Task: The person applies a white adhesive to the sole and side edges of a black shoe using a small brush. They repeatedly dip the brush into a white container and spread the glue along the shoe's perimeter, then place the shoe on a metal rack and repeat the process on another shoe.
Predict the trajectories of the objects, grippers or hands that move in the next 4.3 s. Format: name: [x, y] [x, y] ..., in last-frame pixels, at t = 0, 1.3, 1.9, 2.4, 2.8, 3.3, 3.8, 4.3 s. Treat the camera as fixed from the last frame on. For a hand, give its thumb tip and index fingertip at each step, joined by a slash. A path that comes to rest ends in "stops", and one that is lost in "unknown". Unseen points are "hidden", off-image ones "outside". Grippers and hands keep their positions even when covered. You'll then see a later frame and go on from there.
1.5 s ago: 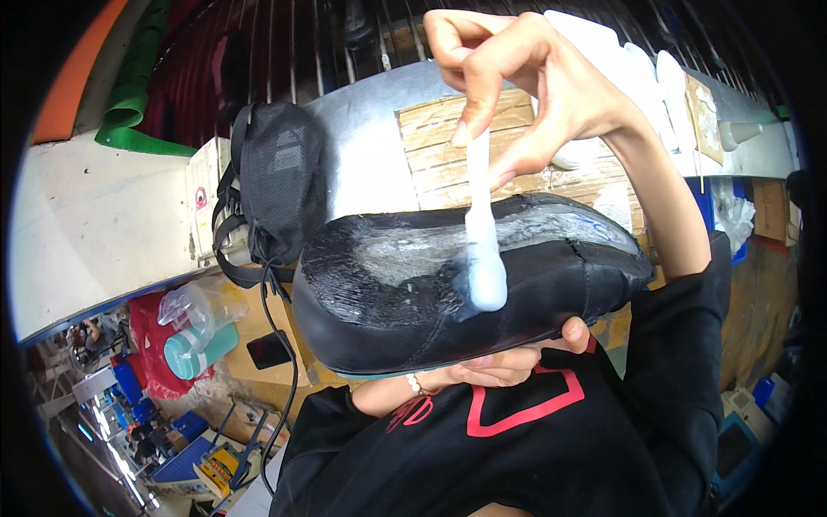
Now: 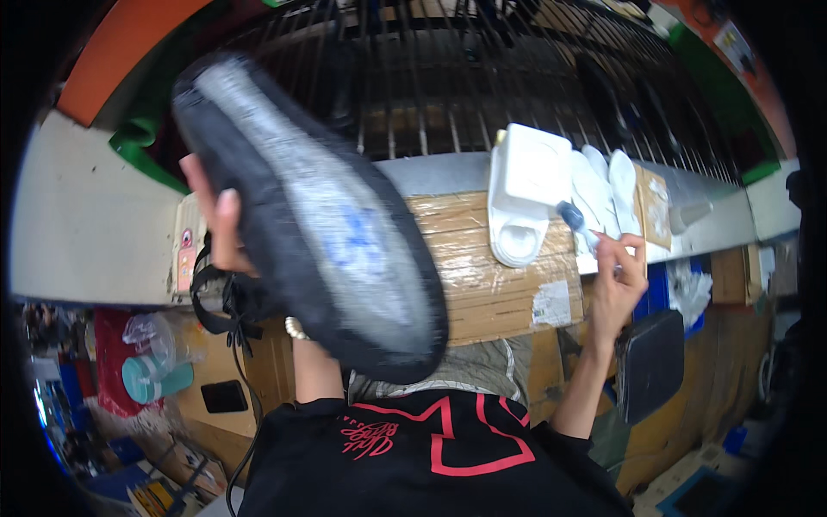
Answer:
black leather shoe: [317, 222] [410, 213] [391, 247] [396, 257] [387, 271] [359, 248] [359, 266] [371, 273]
white-handled glue brush: [592, 233] [589, 144] [535, 277] [529, 303] [511, 193] [501, 294] [493, 217] [509, 312]
left hand: [266, 209]/[225, 183] [376, 270]/[349, 197] [315, 229]/[268, 144] [242, 232]/[202, 147] [369, 225]/[303, 206] [358, 200]/[269, 153] [359, 208]/[272, 154] [368, 215]/[285, 156]
right hand: [588, 245]/[592, 239] [573, 163]/[608, 104] [533, 284]/[549, 208] [520, 300]/[541, 233] [510, 249]/[526, 202] [488, 309]/[506, 258] [493, 249]/[512, 201] [494, 325]/[512, 253]

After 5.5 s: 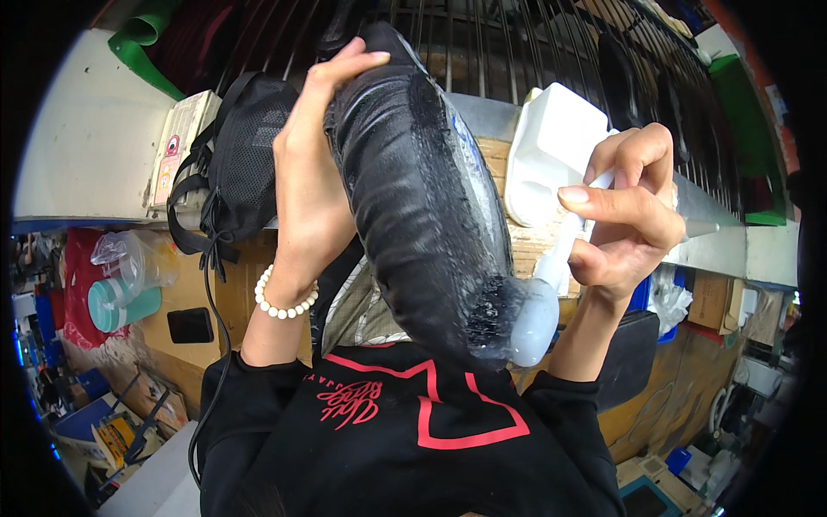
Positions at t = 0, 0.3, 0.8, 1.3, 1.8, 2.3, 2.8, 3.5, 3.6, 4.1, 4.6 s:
black leather shoe: [420, 200] [428, 224] [432, 255] [405, 248] [350, 265] [377, 235] [391, 176] [378, 179] [376, 178] [366, 135] [346, 92]
white-handled glue brush: [556, 258] [532, 245] [505, 177] [501, 243] [494, 233] [530, 177] [656, 146] [712, 206] [731, 233] [611, 199] [397, 213]
white felt sole pad: hidden hidden hidden hidden hidden hidden hidden [665, 191] [673, 224] [571, 260] [332, 326]
left hand: [407, 147]/[382, 58] [434, 196]/[418, 103] [428, 206]/[462, 166] [394, 248]/[451, 202] [313, 243]/[398, 174] [257, 276]/[350, 188] [259, 144]/[359, 112] [366, 153]/[421, 116] [363, 154]/[421, 117] [270, 101]/[385, 77] [225, 85]/[328, 21]
right hand: [526, 258]/[557, 189] [497, 233]/[534, 165] [500, 201]/[508, 122] [499, 240]/[498, 172] [505, 244]/[495, 206] [548, 175]/[552, 155] [635, 158]/[636, 155] [679, 192]/[680, 202] [696, 216]/[694, 228] [552, 292]/[579, 254] [404, 278]/[394, 233]

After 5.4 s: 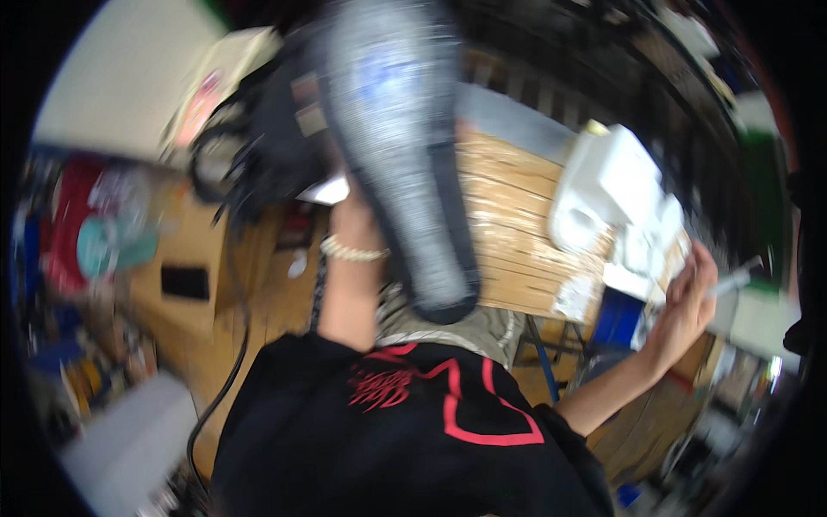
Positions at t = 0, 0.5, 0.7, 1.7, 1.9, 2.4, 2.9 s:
black leather shoe: [401, 149] [367, 169] [339, 175] [448, 85] [461, 102] [473, 135] [486, 175]
white-handled glue brush: [728, 280] [665, 181] [651, 175] [580, 210] [650, 87] [726, 87] [737, 118]
white felt sole pad: hidden hidden [662, 225] [544, 266] [580, 223] [597, 159] [494, 162]
left hand: [346, 96]/[439, 53] [249, 181]/[431, 19] [265, 139]/[392, 11] [354, 35]/[432, 17] [409, 55]/[449, 41] unknown
right hand: [703, 263]/[690, 247] [638, 188]/[649, 191] [640, 183]/[645, 182] [547, 275]/[562, 247] [588, 165]/[605, 145] [624, 69]/[661, 78] [615, 77]/[715, 73]

